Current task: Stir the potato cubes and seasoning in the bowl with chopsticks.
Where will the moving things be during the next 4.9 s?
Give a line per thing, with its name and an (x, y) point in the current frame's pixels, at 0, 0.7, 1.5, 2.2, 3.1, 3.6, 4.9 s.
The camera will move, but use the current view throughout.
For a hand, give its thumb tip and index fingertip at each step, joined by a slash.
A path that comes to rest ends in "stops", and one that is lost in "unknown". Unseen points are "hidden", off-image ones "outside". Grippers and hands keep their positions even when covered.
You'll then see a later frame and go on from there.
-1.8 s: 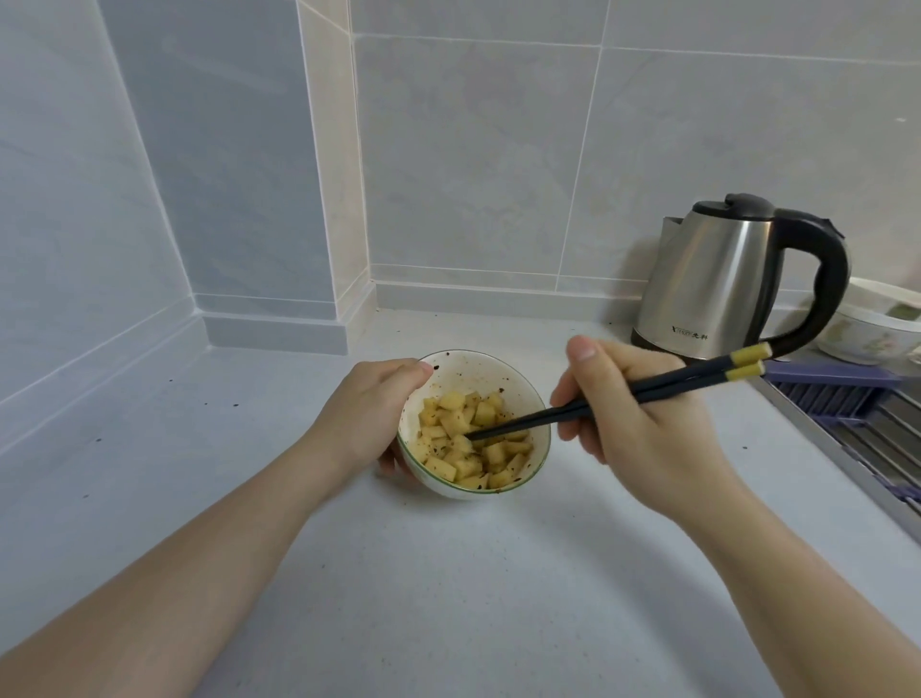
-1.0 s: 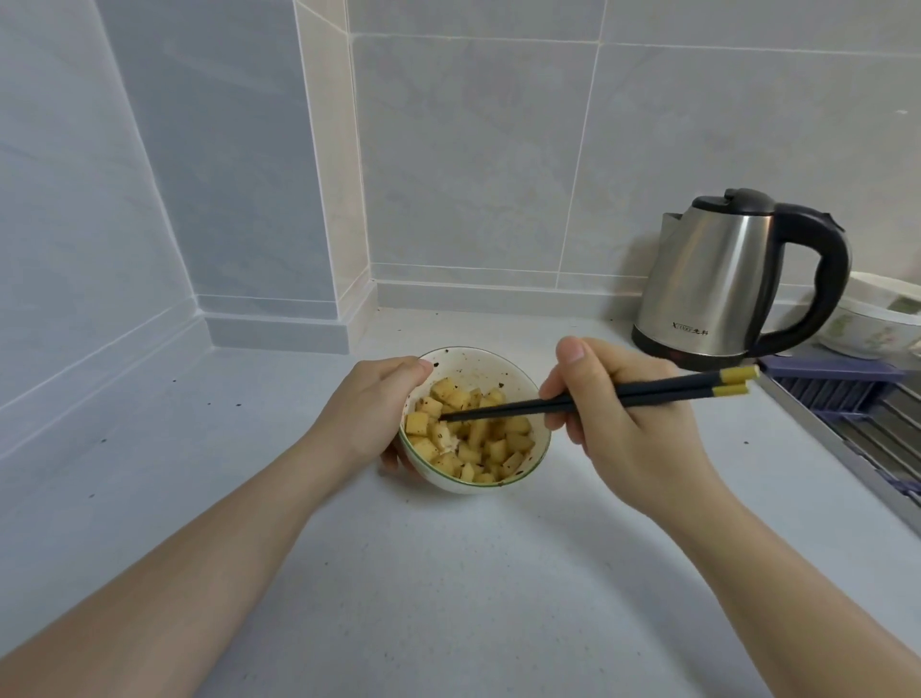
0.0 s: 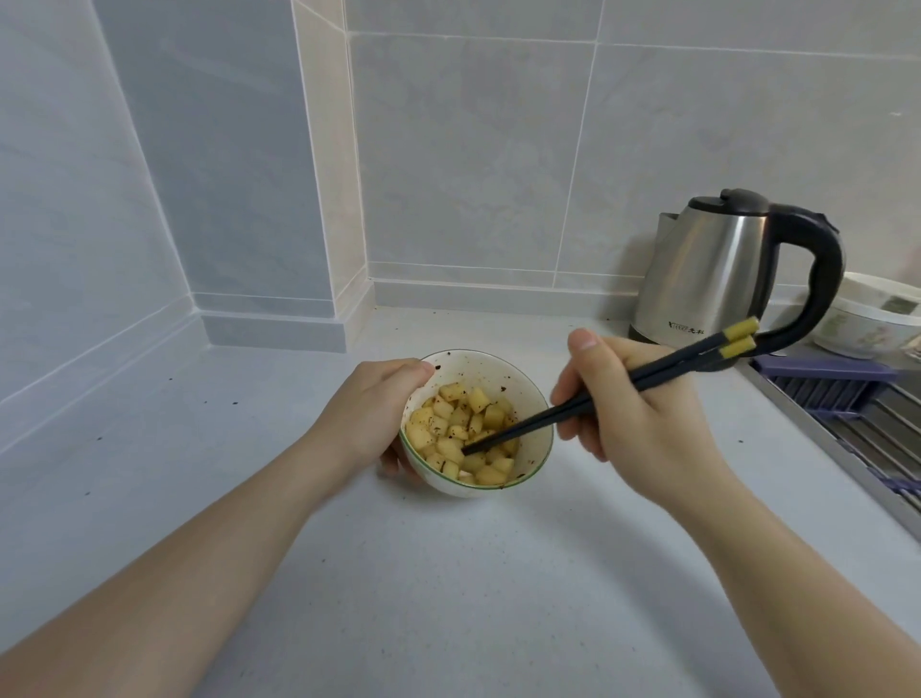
pair of black chopsticks with gold ends: (613, 393) (599, 401) (607, 390) (624, 375) (623, 387) (611, 395) (619, 388)
right hand: (583, 330)/(562, 404) (570, 335)/(548, 407) (581, 327)/(555, 388) (599, 324)/(588, 379) (586, 324)/(571, 390) (582, 329)/(557, 389) (590, 325)/(571, 392)

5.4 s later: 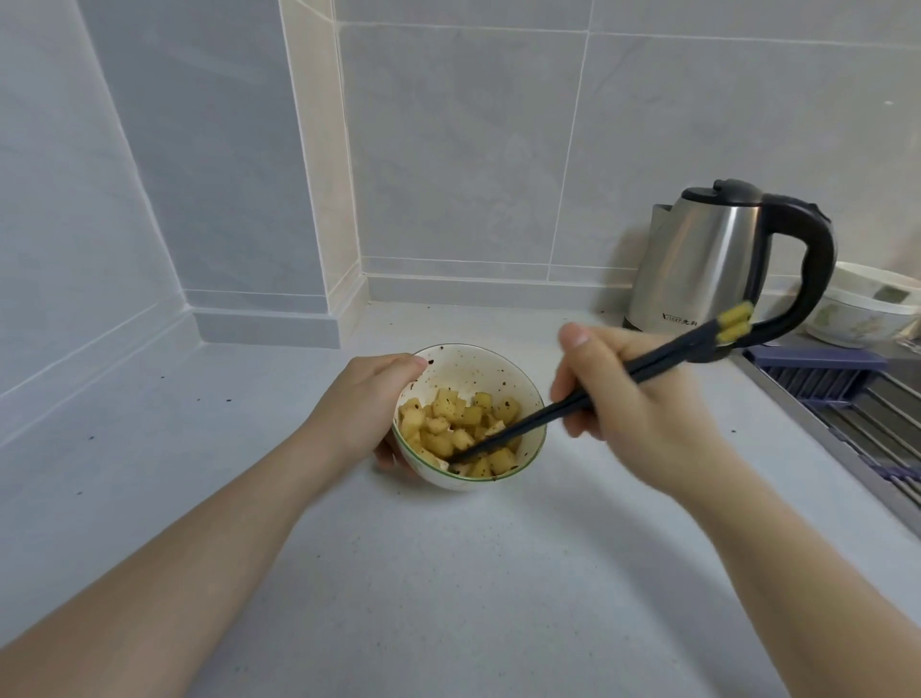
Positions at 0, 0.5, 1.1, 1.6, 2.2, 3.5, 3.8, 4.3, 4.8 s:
pair of black chopsticks with gold ends: (602, 390) (639, 368) (607, 387) (638, 376) (641, 368) (635, 378) (611, 377) (621, 384) (638, 366)
right hand: (571, 323)/(559, 400) (606, 303)/(587, 377) (570, 322)/(558, 397) (611, 299)/(600, 384) (605, 302)/(589, 380) (605, 305)/(593, 389) (586, 314)/(564, 383) (591, 312)/(572, 394) (621, 291)/(594, 375)

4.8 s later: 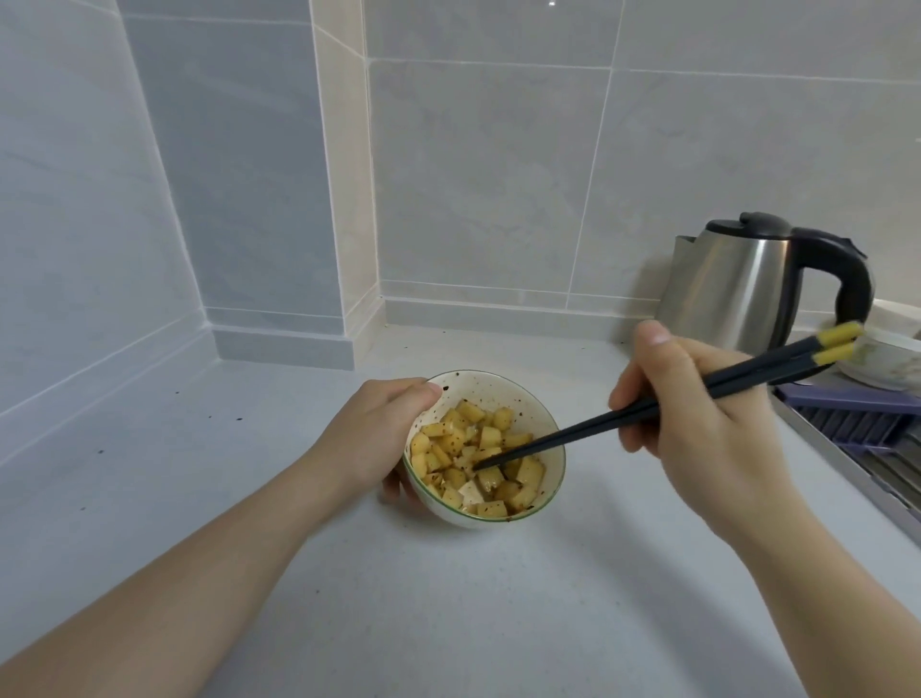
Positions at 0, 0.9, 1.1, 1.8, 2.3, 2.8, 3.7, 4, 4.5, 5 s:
pair of black chopsticks with gold ends: (666, 403) (673, 406) (633, 416) (692, 396) (665, 406) (654, 410) (659, 411) (641, 423) (632, 423) (624, 429)
right hand: (648, 322)/(618, 410) (641, 332)/(618, 420) (619, 343)/(586, 427) (673, 314)/(630, 397) (643, 329)/(613, 415) (638, 334)/(603, 413) (625, 334)/(597, 411) (613, 351)/(591, 430) (613, 349)/(580, 423) (591, 361)/(569, 434)

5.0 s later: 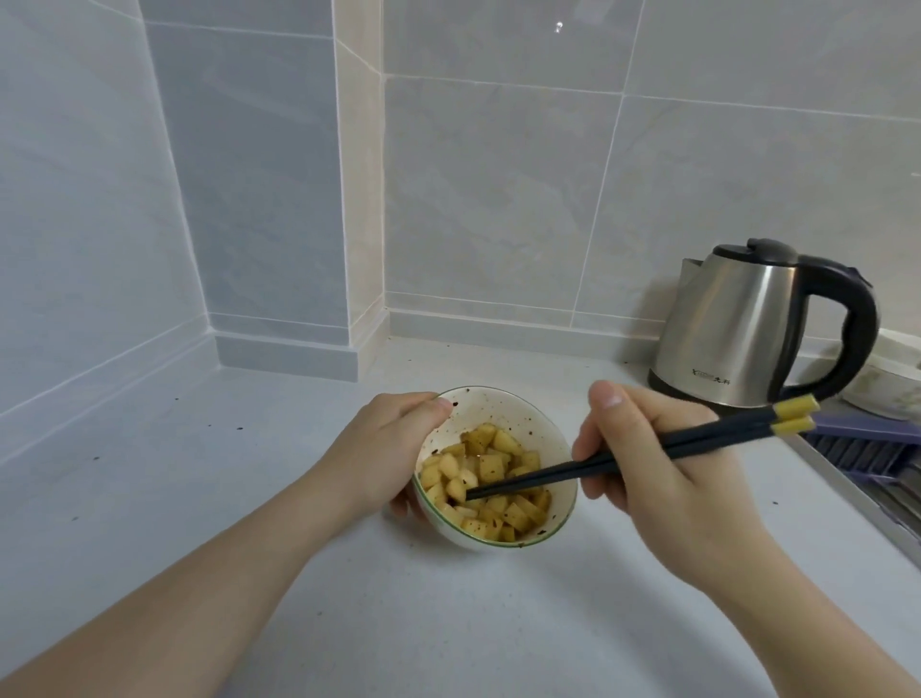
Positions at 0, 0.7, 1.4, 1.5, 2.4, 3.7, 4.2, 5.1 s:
pair of black chopsticks with gold ends: (643, 453) (683, 432) (650, 449) (626, 451) (674, 436) (684, 424) (694, 431) (725, 412)
right hand: (610, 383)/(586, 456) (653, 352)/(625, 437) (612, 378)/(591, 454) (597, 382)/(574, 453) (645, 359)/(623, 446) (659, 348)/(627, 424) (665, 351)/(643, 434) (703, 333)/(659, 409)

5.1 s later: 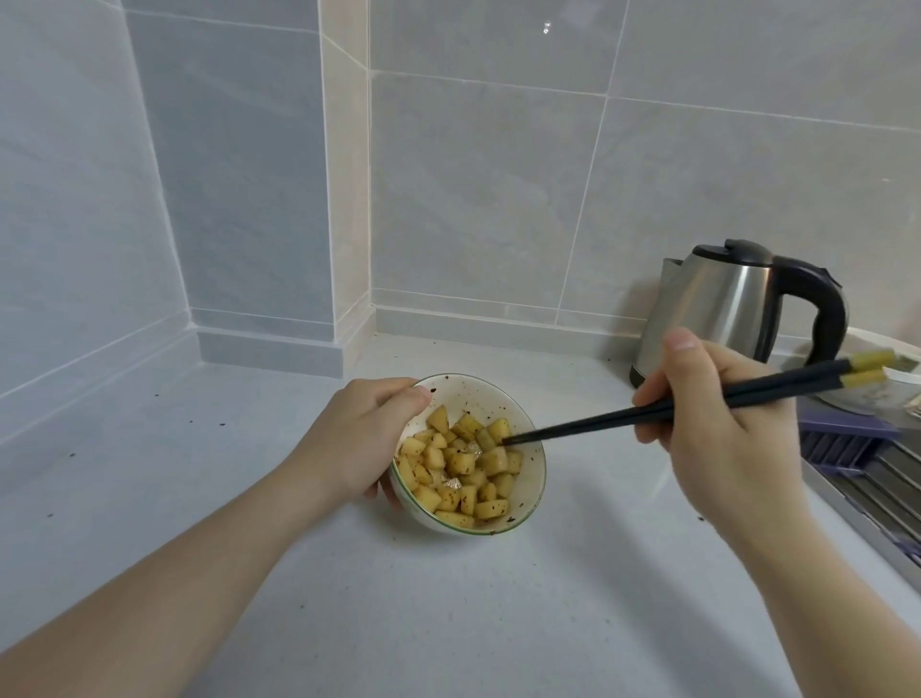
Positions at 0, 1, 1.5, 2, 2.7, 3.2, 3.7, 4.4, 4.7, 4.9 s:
pair of black chopsticks with gold ends: (698, 404) (669, 418) (681, 414) (660, 423) (662, 418) (666, 425) (662, 426) (614, 437) (646, 421) (688, 408)
right hand: (678, 329)/(636, 403) (647, 344)/(613, 422) (661, 340)/(627, 418) (637, 350)/(608, 429) (650, 344)/(611, 418) (643, 348)/(618, 431) (637, 349)/(614, 434) (602, 361)/(571, 434) (632, 352)/(605, 426) (672, 334)/(638, 415)

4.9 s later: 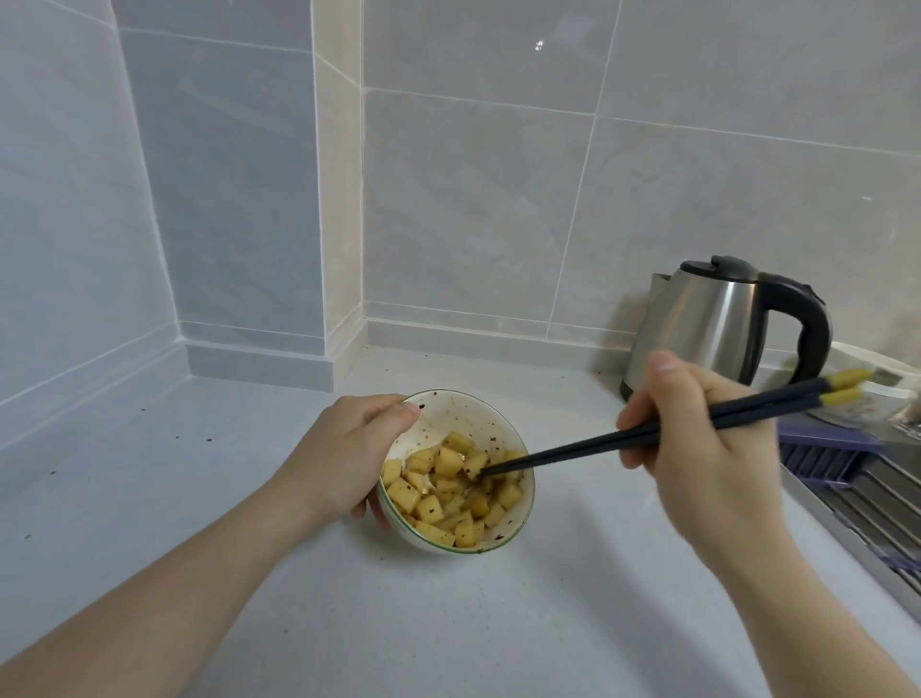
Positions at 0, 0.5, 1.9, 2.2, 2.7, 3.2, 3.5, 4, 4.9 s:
white green-rimmed bowl of potato cubes: (456, 472) (466, 480) (453, 430) (457, 448) (456, 457) (465, 474) (462, 471) (474, 494) (493, 495)
pair of black chopsticks with gold ends: (673, 427) (626, 443) (706, 433) (662, 439) (640, 436) (604, 455) (695, 423) (729, 432) (554, 514)
left hand: (412, 398)/(423, 448) (418, 407)/(429, 457) (379, 379)/(426, 379) (392, 387)/(434, 397) (398, 395)/(430, 426) (414, 407)/(435, 447) (421, 402)/(428, 442) (428, 415)/(461, 478) (428, 405)/(479, 493)
right hand: (658, 354)/(625, 434) (609, 372)/(578, 444) (686, 349)/(640, 441) (633, 361)/(599, 438) (628, 367)/(592, 435) (578, 388)/(556, 459) (683, 343)/(652, 430) (729, 349)/(645, 418) (511, 574)/(528, 495)

